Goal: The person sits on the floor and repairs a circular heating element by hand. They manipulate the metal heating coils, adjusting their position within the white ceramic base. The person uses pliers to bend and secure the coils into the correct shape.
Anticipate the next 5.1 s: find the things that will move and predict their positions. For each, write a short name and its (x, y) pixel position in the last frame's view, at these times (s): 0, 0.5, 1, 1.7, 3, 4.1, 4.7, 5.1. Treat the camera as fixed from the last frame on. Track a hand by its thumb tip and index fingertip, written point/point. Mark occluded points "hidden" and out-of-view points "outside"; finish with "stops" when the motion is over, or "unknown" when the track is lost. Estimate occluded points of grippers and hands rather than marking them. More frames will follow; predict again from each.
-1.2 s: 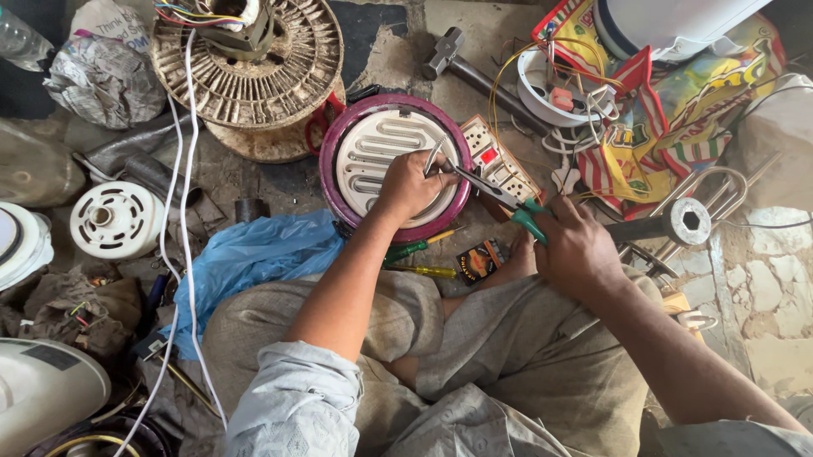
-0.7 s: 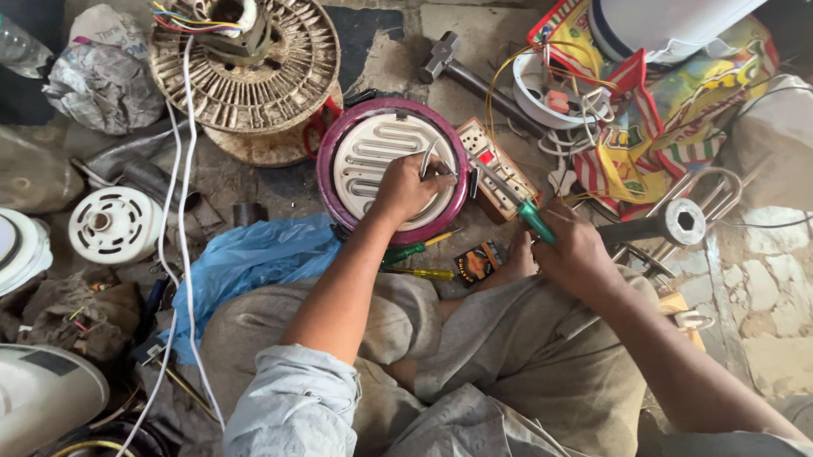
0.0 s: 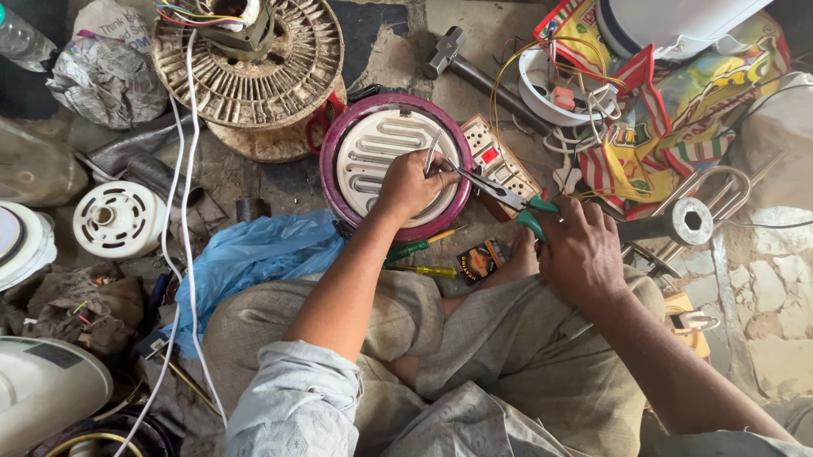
green-handled pliers: (520, 204) (520, 209) (524, 202) (535, 200) (527, 199) (539, 199) (508, 235) (447, 302)
right hand: (542, 243)/(535, 212) (537, 245)/(534, 216) (541, 238)/(535, 208) (542, 236)/(538, 220) (539, 232)/(539, 204) (549, 234)/(541, 215) (503, 270)/(497, 258) (479, 235)/(481, 220)

